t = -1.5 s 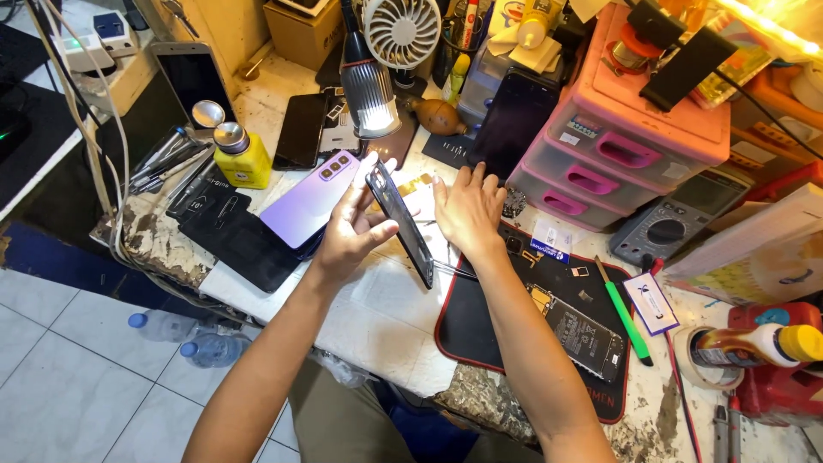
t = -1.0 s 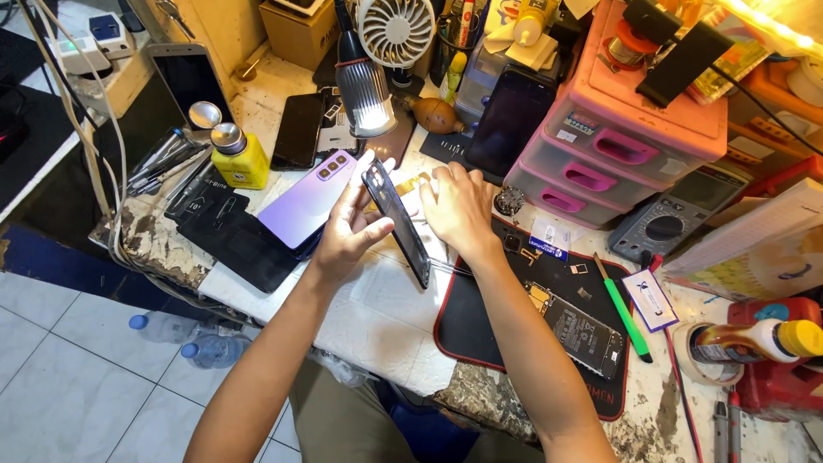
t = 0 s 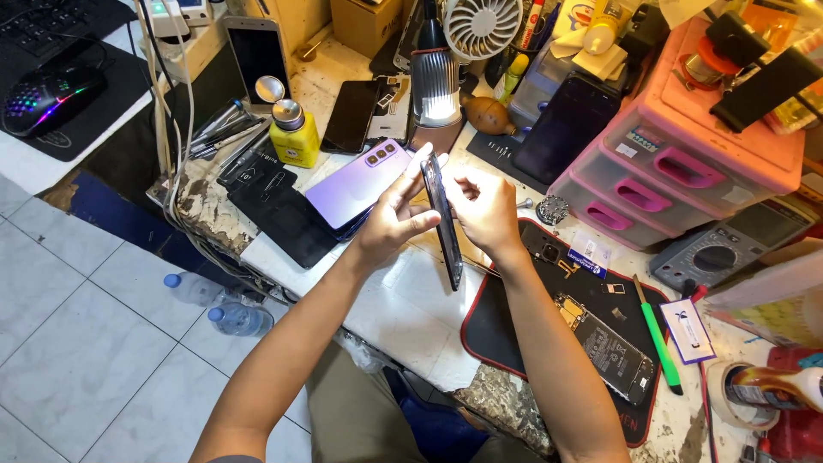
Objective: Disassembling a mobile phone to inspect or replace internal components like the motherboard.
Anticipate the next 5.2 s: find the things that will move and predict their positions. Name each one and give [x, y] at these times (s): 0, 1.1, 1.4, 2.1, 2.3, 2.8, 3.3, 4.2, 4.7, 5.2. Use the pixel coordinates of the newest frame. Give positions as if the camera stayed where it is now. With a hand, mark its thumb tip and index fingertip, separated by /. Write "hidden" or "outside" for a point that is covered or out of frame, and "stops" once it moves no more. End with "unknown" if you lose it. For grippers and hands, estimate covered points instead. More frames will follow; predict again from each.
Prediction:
black phone back cover: [442, 221] [449, 226] [448, 223] [441, 224] [441, 225] [436, 219] [427, 211] [467, 335] [428, 306] [430, 301]
opened phone with exposed battery: [608, 350] [608, 350] [608, 350] [608, 350] [608, 350] [608, 350] [608, 350] [594, 353] [588, 353] [581, 347]
left hand: [441, 216]/[426, 144] [450, 226]/[442, 153] [449, 223]/[439, 151] [442, 222]/[432, 147] [448, 226]/[440, 153] [422, 204]/[421, 148] [409, 188]/[401, 147] [475, 303]/[496, 282] [452, 277]/[434, 285] [446, 273]/[426, 283]
right hand: [454, 180]/[449, 180] [446, 176]/[447, 177] [445, 172]/[447, 176] [447, 176]/[444, 177] [450, 177]/[451, 176] [460, 167]/[452, 170] [471, 196]/[461, 187] [600, 397]/[623, 341] [597, 360]/[607, 317] [548, 267]/[547, 225]

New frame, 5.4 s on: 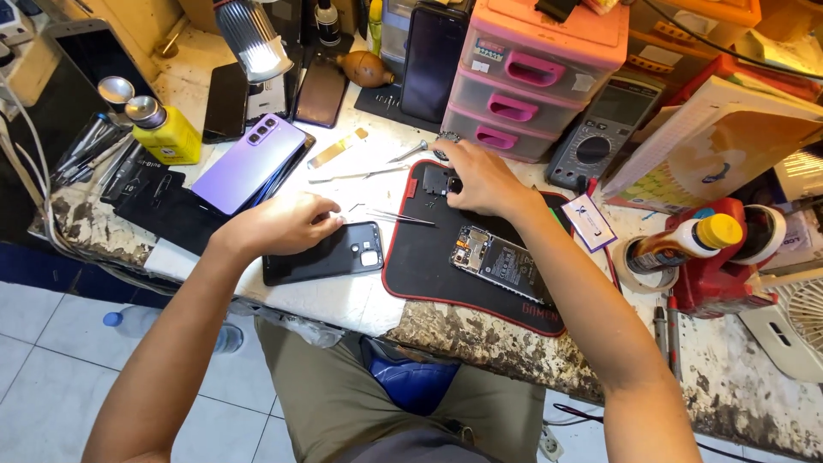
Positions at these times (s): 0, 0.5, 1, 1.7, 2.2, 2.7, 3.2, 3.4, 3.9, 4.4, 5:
opened phone with exposed battery: [502, 265] [502, 265] [502, 265] [502, 265] [502, 265] [502, 265] [502, 265] [506, 265] [551, 207] [509, 169] [501, 187]
black motherboard cover plate: [441, 181] [470, 177] [434, 250] [448, 266] stops
left hand: [339, 218]/[333, 230] [459, 185]/[455, 175] [423, 239]/[424, 229] [471, 193]/[475, 186] [489, 200]/[489, 196] [511, 200]/[513, 197] [496, 195]/[495, 191] [481, 203]/[480, 199] [527, 204]/[536, 191] [529, 223]/[492, 150] [492, 228]/[528, 203]
right hand: [451, 201]/[433, 146] [462, 193]/[495, 145] [509, 246]/[506, 224] [502, 191]/[513, 181] [517, 188]/[511, 181] [541, 205]/[527, 176] [501, 283]/[511, 222] [517, 299]/[521, 251] [572, 226]/[562, 206] [535, 192]/[534, 177] [533, 204]/[531, 197]

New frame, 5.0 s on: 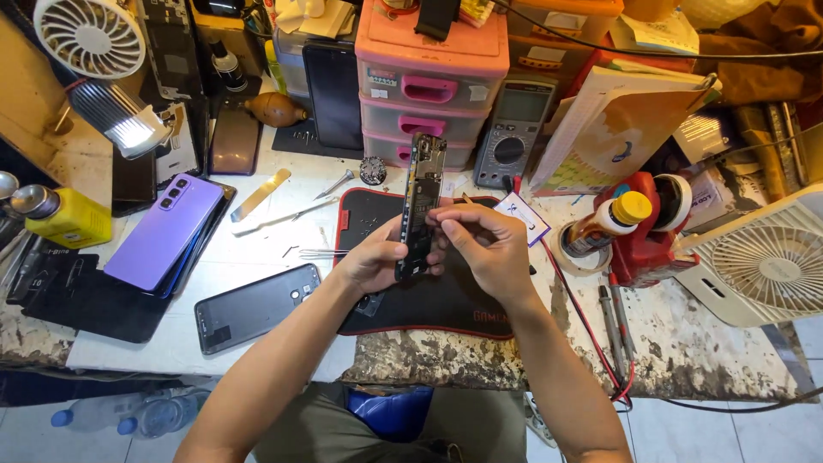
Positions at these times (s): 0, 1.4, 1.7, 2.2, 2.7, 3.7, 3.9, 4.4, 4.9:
opened phone with exposed battery: [420, 206] [425, 192] [425, 191] [427, 192] [430, 194] [415, 179] [416, 181] [433, 194] [435, 192]
left hand: [409, 254]/[442, 220] [446, 244]/[413, 180] [440, 243]/[404, 177] [443, 240]/[401, 177] [441, 239]/[399, 175] [424, 224]/[369, 166] [432, 231]/[378, 165] [443, 244]/[403, 172] [435, 237]/[397, 174]
right hand: [444, 223]/[440, 216] [450, 206]/[449, 202] [451, 208]/[449, 201] [458, 202]/[456, 193] [457, 201]/[455, 193] [419, 252]/[412, 224] [457, 207]/[462, 183] [471, 192]/[467, 186] [470, 194]/[467, 191]

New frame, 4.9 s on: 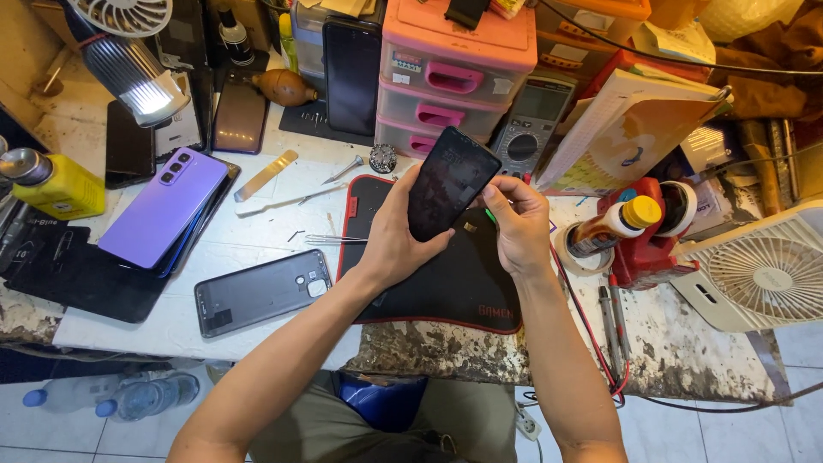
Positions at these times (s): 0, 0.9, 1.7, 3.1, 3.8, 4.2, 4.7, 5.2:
opened phone with exposed battery: [451, 184] [451, 187] [451, 185] [453, 273] [454, 273] [454, 273] [440, 275] [468, 277]
white packet with blue border: [545, 222] [545, 222] [545, 222] [545, 222] [529, 212] [529, 197] [539, 209] [539, 209]
left hand: [451, 229]/[417, 163] [458, 241]/[426, 165] [457, 234]/[420, 166] [367, 177]/[375, 158] [357, 164]/[365, 156] [358, 164]/[365, 156] [332, 160]/[344, 155] [418, 222]/[421, 219]
right hand: [487, 188]/[484, 184] [482, 196]/[484, 184] [483, 193]/[485, 182] [460, 307]/[460, 251] [527, 211]/[536, 199] [544, 207]/[544, 194] [443, 308]/[444, 240] [451, 252]/[456, 239]

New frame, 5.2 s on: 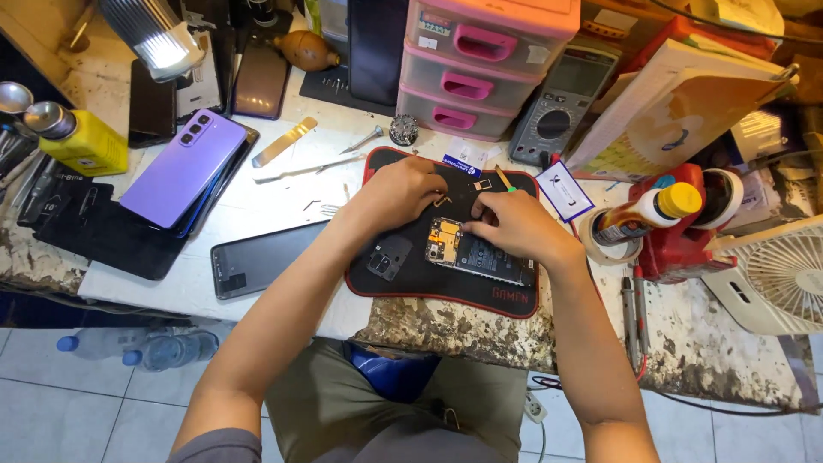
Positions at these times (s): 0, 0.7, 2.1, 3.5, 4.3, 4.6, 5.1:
fingerprint sensor with gold flex cable: [441, 199] [483, 183] [465, 230] [454, 253] stops
left hand: [436, 196]/[439, 193] [486, 185]/[485, 182] [458, 244]/[466, 204] [435, 280]/[441, 268] stops
right hand: [467, 229]/[474, 217] [497, 182]/[491, 174] [476, 242]/[462, 180] [461, 257]/[448, 188] stops

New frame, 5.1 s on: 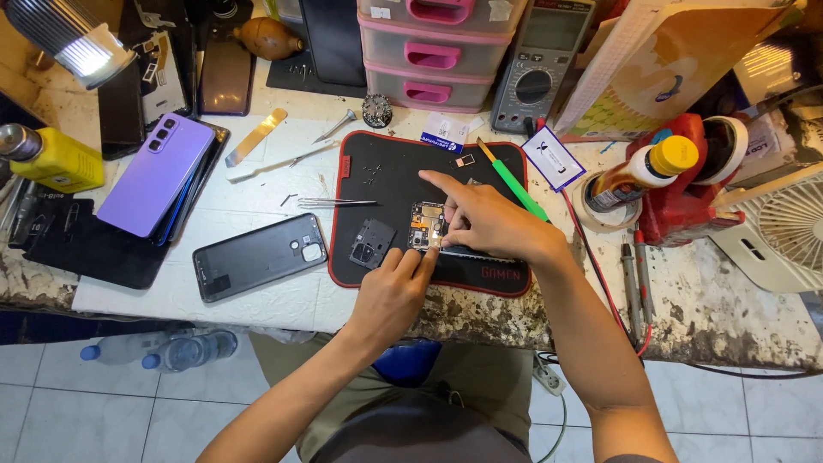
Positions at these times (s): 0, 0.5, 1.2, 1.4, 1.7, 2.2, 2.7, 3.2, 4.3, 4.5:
black motherboard cover plate: [372, 243] [372, 243] [350, 256] [354, 258] [357, 251] [356, 249] [359, 240] [392, 237] [411, 228] [412, 228]
left hand: [426, 267]/[430, 254] [423, 271]/[432, 254] [353, 284]/[361, 217] [356, 277]/[384, 219] [361, 273]/[387, 214] [356, 271]/[387, 209] [364, 262]/[395, 196] [399, 253]/[428, 186] [416, 243]/[435, 181] [416, 242]/[438, 181]
right hand: [446, 243]/[423, 176] [447, 244]/[424, 196] [445, 221]/[435, 200] [448, 226]/[430, 211] [445, 231]/[430, 225] [441, 231]/[436, 222] [438, 245]/[439, 230] [446, 229]/[446, 221] [451, 241]/[457, 235] [453, 241]/[458, 235]

